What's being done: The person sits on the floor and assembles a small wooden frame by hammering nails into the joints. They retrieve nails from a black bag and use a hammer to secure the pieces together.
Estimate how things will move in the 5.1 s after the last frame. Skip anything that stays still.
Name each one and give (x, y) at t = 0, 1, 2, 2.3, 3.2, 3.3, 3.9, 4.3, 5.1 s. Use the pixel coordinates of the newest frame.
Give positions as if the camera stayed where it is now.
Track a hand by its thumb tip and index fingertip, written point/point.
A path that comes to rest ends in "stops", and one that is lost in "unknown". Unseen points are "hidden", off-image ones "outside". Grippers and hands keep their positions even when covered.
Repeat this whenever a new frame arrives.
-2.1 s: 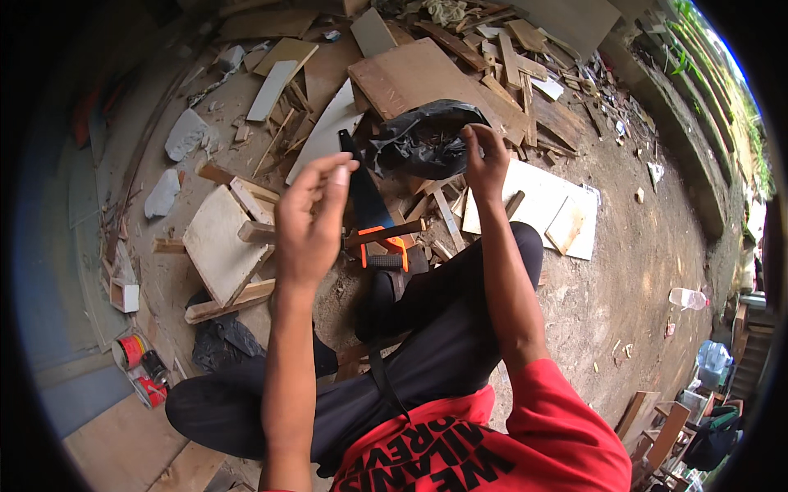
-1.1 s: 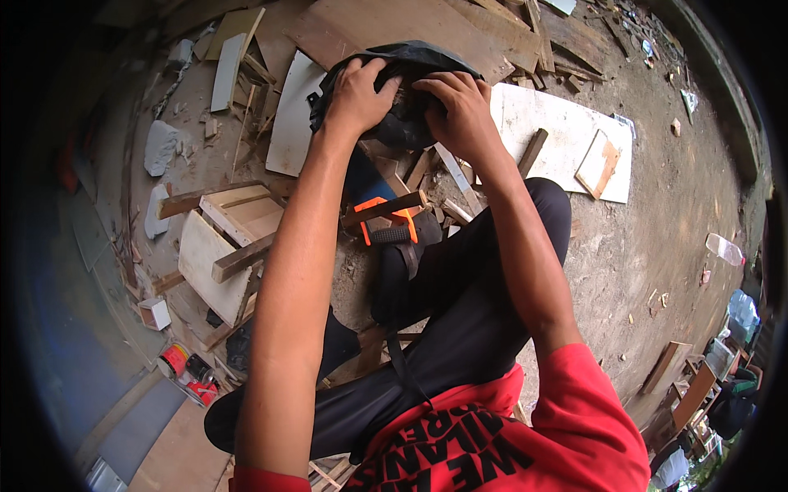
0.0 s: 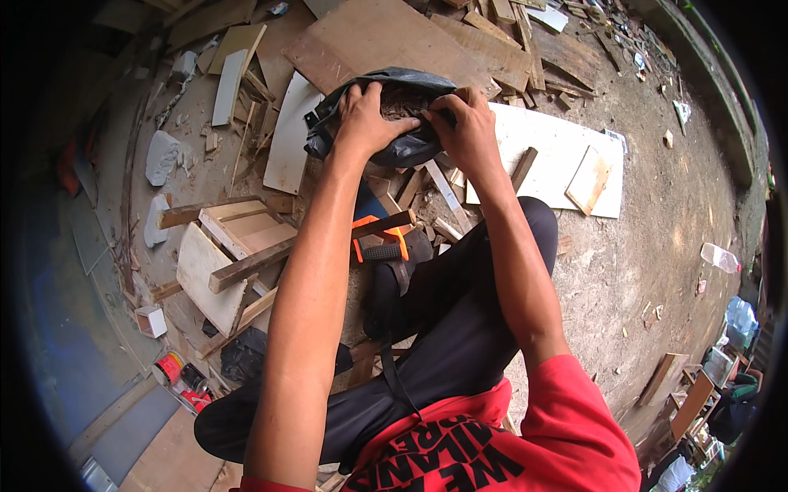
black plastic bag: (392, 117) (402, 110) (389, 111) (393, 83) (381, 49) stops
small metal nail: hidden (470, 85) (332, 130) (314, 175) (283, 275) (272, 288) (258, 301) hidden hidden
left hand: (417, 126)/(377, 82) (415, 120)/(381, 70) (332, 127)/(341, 131) (294, 148)/(304, 152) (288, 271)/(290, 266) (274, 282)/(277, 275) (262, 305)/(263, 291) stops
right hand: (431, 113)/(436, 98) (485, 100)/(466, 81) (406, 136)/(443, 79) (402, 116)/(416, 78) (295, 277)/(276, 266) (281, 284)/(264, 276) (244, 306)/(237, 308) (247, 300)/(241, 302) (249, 301)/(243, 303)

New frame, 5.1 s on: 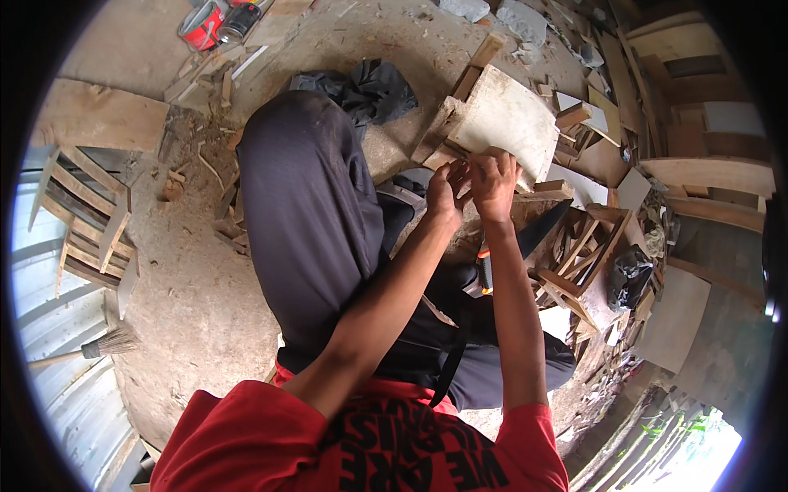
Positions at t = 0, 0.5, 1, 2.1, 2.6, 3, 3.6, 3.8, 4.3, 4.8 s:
wooden-handled claw hammer: (540, 281) (540, 281) (540, 281) (572, 339) (563, 341) (561, 339) (558, 332) (556, 329) (575, 317) (575, 323)
small metal nail: hidden (518, 187) hidden (609, 286) (601, 289) (595, 291) (586, 294) stops
left hand: (447, 163)/(461, 159) (493, 187)/(491, 179) (545, 233)/(540, 227) (607, 287)/(608, 282) (577, 290)/(593, 283) (563, 297)/(585, 289) (570, 297)/(587, 287) stops
right hand: (473, 162)/(475, 157) (532, 191)/(533, 191) (553, 268)/(565, 269) (552, 338)/(537, 337) (542, 344)/(530, 344) (540, 340)/(527, 340) (536, 334)/(527, 336) (537, 333)/(528, 333) (552, 327)/(546, 330) (549, 331)/(544, 333)

